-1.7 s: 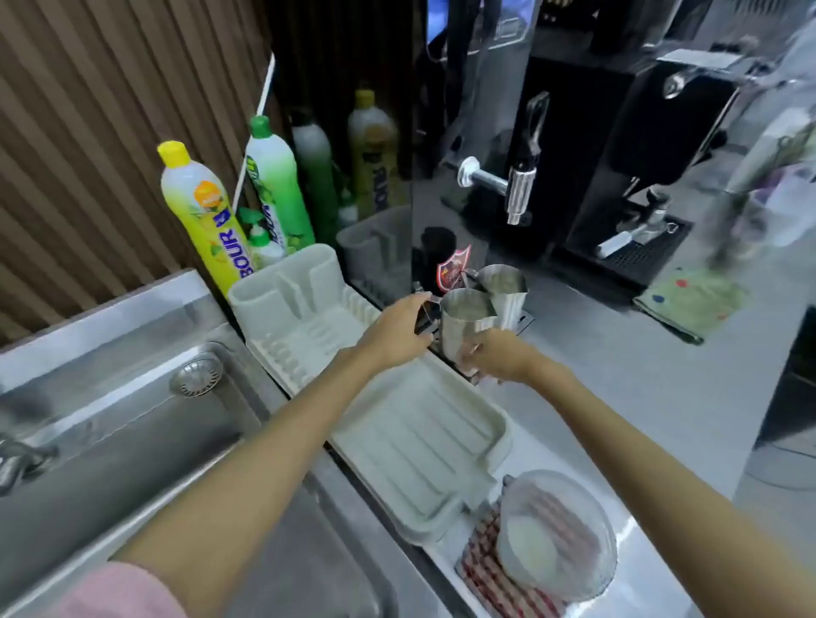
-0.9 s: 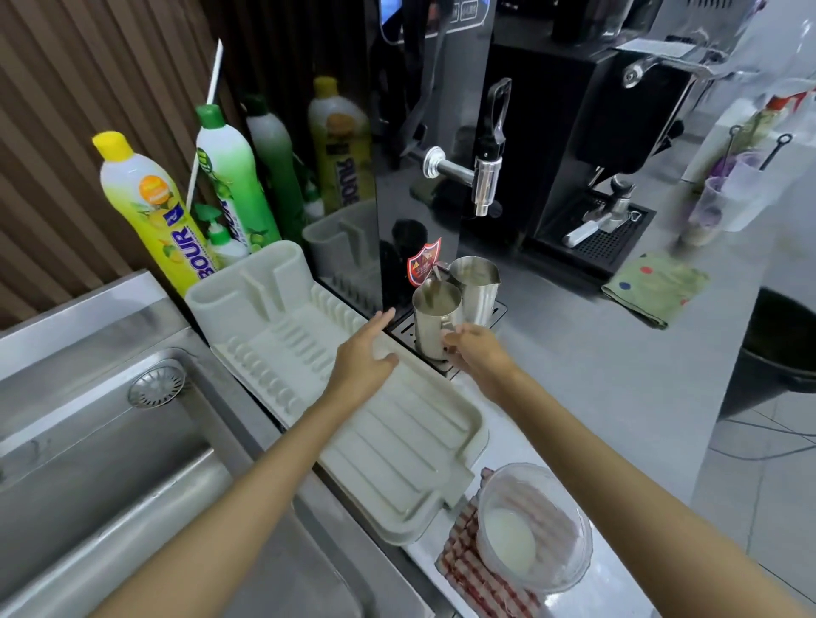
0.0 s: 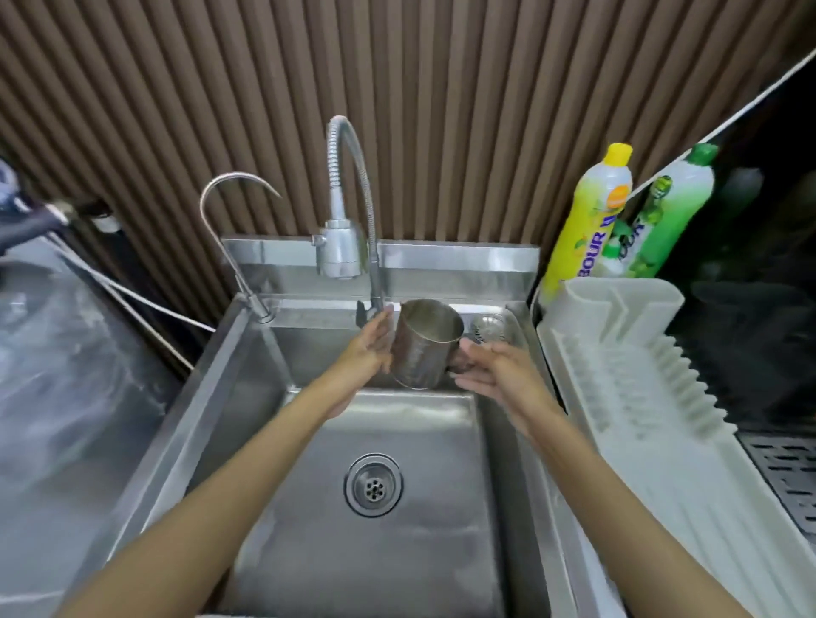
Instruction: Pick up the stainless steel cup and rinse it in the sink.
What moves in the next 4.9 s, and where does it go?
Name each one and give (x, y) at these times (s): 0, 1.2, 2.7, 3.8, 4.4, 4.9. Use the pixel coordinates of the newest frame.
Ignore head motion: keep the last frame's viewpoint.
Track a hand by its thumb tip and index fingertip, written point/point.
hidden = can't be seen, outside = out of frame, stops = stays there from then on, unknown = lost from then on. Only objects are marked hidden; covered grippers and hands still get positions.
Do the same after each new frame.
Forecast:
stainless steel cup with handle: (425, 344) (403, 341) (342, 349) (342, 330) (353, 362) (349, 353)
left hand: (392, 363)/(396, 309) (350, 321)/(364, 329) (367, 349)/(328, 309) (371, 330)/(328, 293) (379, 338)/(338, 318) (376, 359)/(326, 312)
right hand: (460, 344)/(463, 350) (429, 346)/(439, 360) (374, 339)/(369, 346) (379, 325)/(371, 330) (391, 332)/(391, 342) (386, 344)/(389, 349)

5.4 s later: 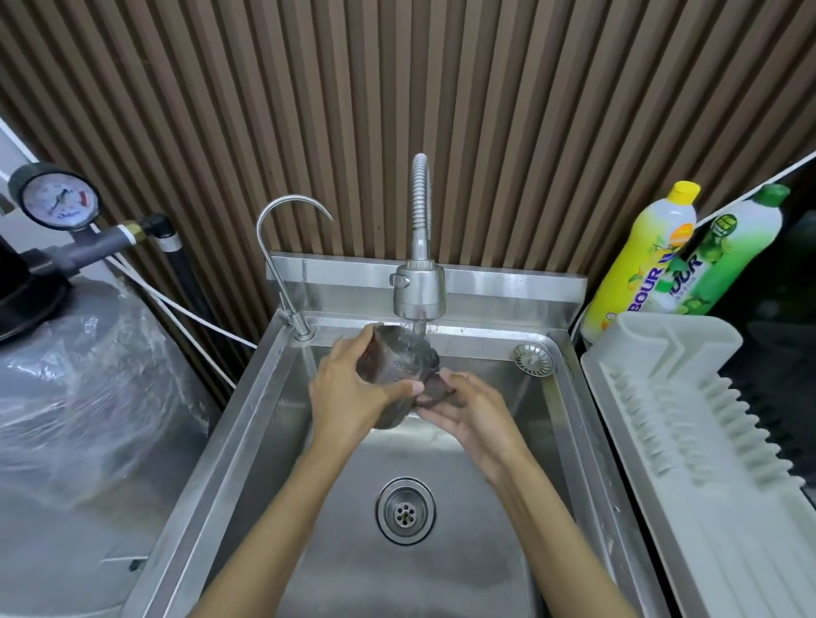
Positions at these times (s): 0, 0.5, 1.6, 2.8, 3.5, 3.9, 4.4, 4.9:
stainless steel cup with handle: (396, 370) (413, 350) (416, 379) (416, 402) (442, 361) (415, 386) (410, 382) (407, 353)
left hand: (429, 378)/(379, 322) (439, 375)/(389, 308) (382, 425)/(403, 408) (435, 415)/(397, 361) (449, 389)/(427, 352) (446, 376)/(387, 338) (444, 370)/(390, 339) (440, 375)/(387, 311)
right hand: (437, 373)/(437, 378) (447, 362)/(454, 369) (438, 373)/(450, 379) (447, 382)/(457, 390) (467, 343)/(480, 356) (451, 361)/(459, 372) (447, 366)/(448, 373) (440, 371)/(446, 381)

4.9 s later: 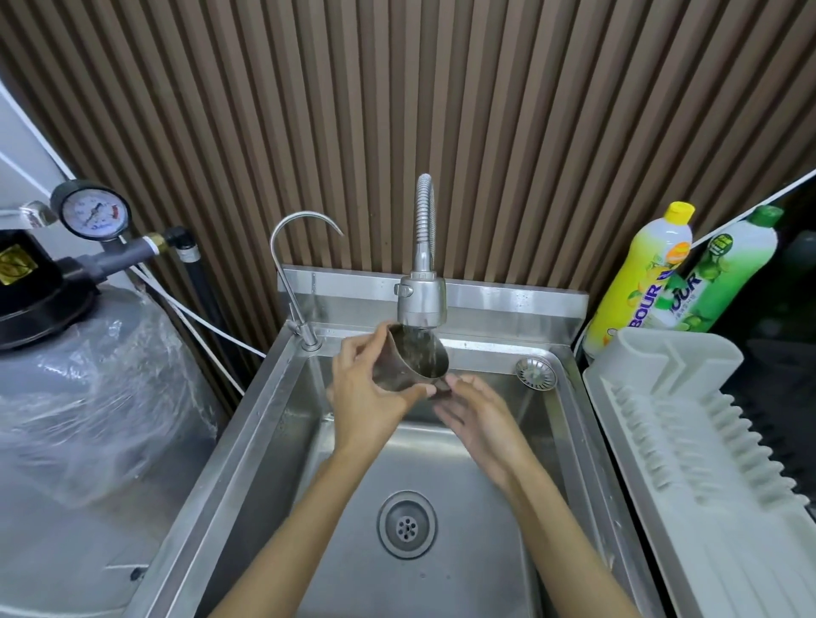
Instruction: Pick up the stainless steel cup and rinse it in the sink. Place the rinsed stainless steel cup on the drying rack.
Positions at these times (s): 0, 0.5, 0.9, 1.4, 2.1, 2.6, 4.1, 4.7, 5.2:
stainless steel cup with handle: (409, 361) (411, 360) (438, 380) (445, 395) (419, 355) (422, 357) (520, 382) (730, 414) (719, 441)
left hand: (441, 382)/(391, 320) (436, 391)/(407, 334) (462, 392)/(433, 372) (452, 384)/(430, 386) (453, 382)/(418, 339) (449, 382)/(425, 349) (525, 397)/(500, 372) (702, 429)/(705, 377) (727, 458)/(712, 399)
right hand: (441, 378)/(447, 388) (440, 376)/(451, 388) (462, 355)/(471, 370) (462, 358)/(471, 374) (455, 354)/(461, 364) (450, 347)/(457, 360) (519, 383)/(551, 355) (736, 431)/(750, 394) (726, 471)/(756, 413)

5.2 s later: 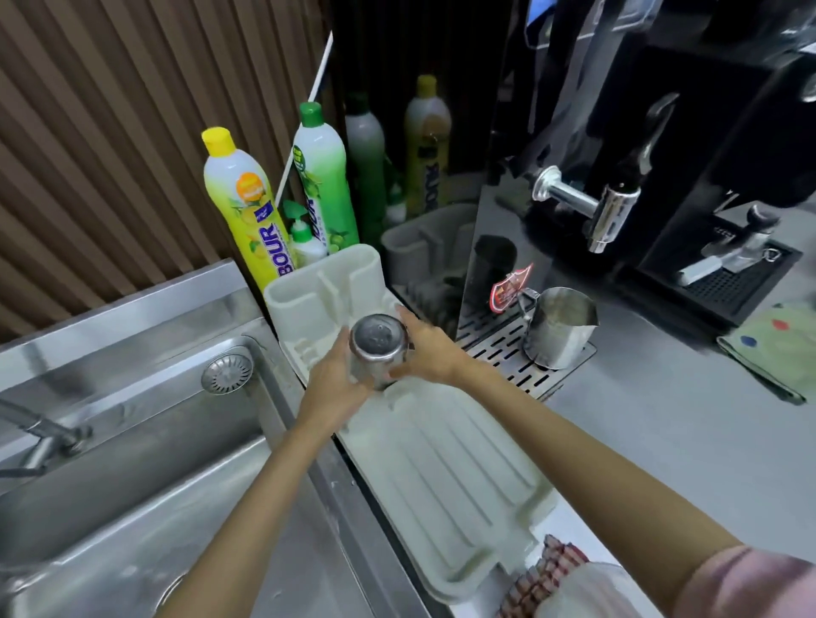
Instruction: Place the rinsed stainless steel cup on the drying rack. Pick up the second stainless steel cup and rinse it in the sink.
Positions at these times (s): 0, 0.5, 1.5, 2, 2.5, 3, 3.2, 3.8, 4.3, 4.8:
stainless steel cup with handle: (560, 327) (561, 328) (541, 348) (217, 432) outside outside outside outside outside outside
left hand: (374, 369)/(350, 319) (560, 319)/(563, 285) (572, 364)/(547, 320) (234, 457)/(197, 425) outside outside outside outside outside outside
right hand: (385, 377)/(395, 306) (579, 356)/(580, 346) (587, 348)/(600, 360) (251, 412)/(264, 414) outside outside outside outside outside outside

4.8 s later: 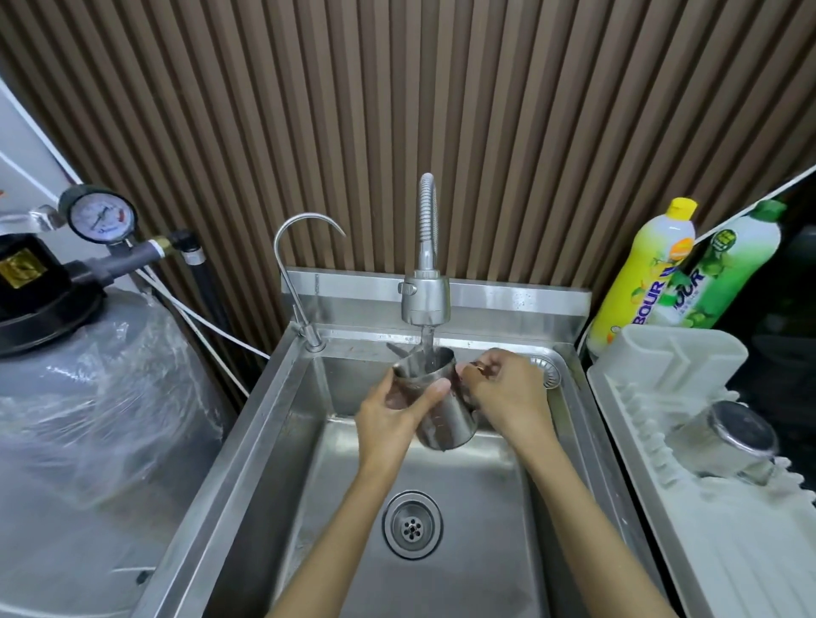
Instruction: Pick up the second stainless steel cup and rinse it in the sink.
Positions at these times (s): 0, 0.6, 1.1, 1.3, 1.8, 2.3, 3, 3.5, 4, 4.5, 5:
stainless steel cup with handle: (435, 396) (444, 377) (446, 382) (424, 356) (425, 356) (417, 359) (408, 364) (412, 364) (427, 387) (434, 401) (426, 404)
left hand: (453, 385)/(428, 372) (460, 389)/(434, 363) (464, 381)/(438, 356) (449, 383)/(417, 321) (457, 387)/(417, 325) (451, 390)/(405, 337) (410, 393)/(400, 352) (395, 434)/(398, 415) (436, 424)/(408, 375) (452, 404)/(427, 384) (450, 382)/(413, 367)
right hand: (455, 363)/(465, 378) (464, 361)/(467, 370) (466, 360)/(473, 374) (449, 371)/(456, 381) (457, 367)/(464, 376) (453, 370)/(459, 377) (438, 365)/(445, 371) (430, 388)/(418, 379) (457, 380)/(454, 378) (459, 379)/(462, 389) (459, 370)/(457, 377)

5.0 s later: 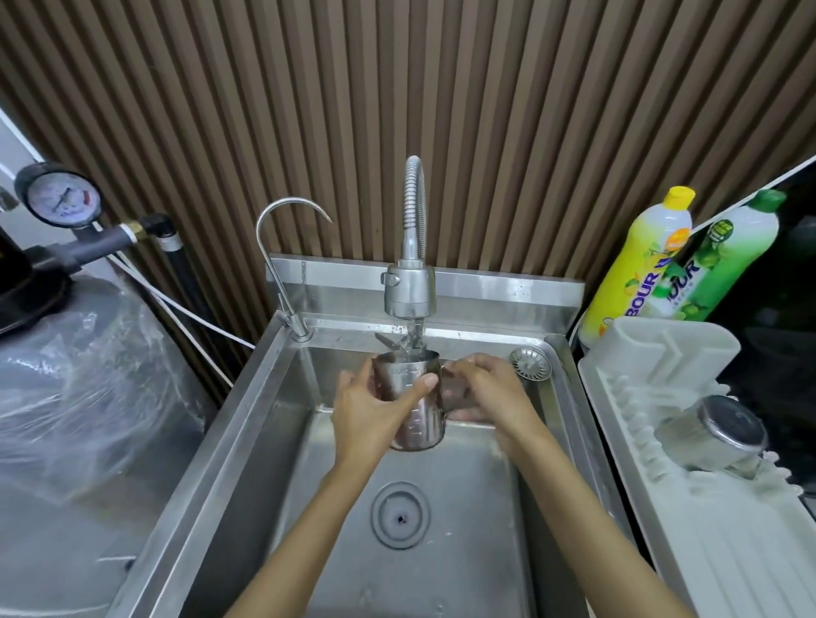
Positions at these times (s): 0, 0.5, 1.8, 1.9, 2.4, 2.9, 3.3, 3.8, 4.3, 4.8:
stainless steel cup with handle: (411, 399) (407, 373) (414, 345) (410, 345) (412, 348) (420, 348) (413, 352) (405, 351) (406, 351) (398, 382)
left hand: (436, 376)/(399, 360) (439, 364)/(382, 328) (443, 374)/(411, 328) (441, 375)/(402, 311) (442, 378)/(406, 313) (448, 384)/(406, 321) (449, 385)/(400, 337) (434, 386)/(401, 335) (429, 389)/(405, 340) (394, 377)/(410, 389)
right hand: (446, 363)/(444, 371) (443, 354)/(439, 363) (450, 341)/(452, 351) (442, 355)/(452, 366) (446, 355)/(455, 368) (453, 359)/(463, 372) (452, 359)/(458, 372) (443, 356)/(450, 368) (441, 353)/(441, 355) (415, 406)/(394, 402)

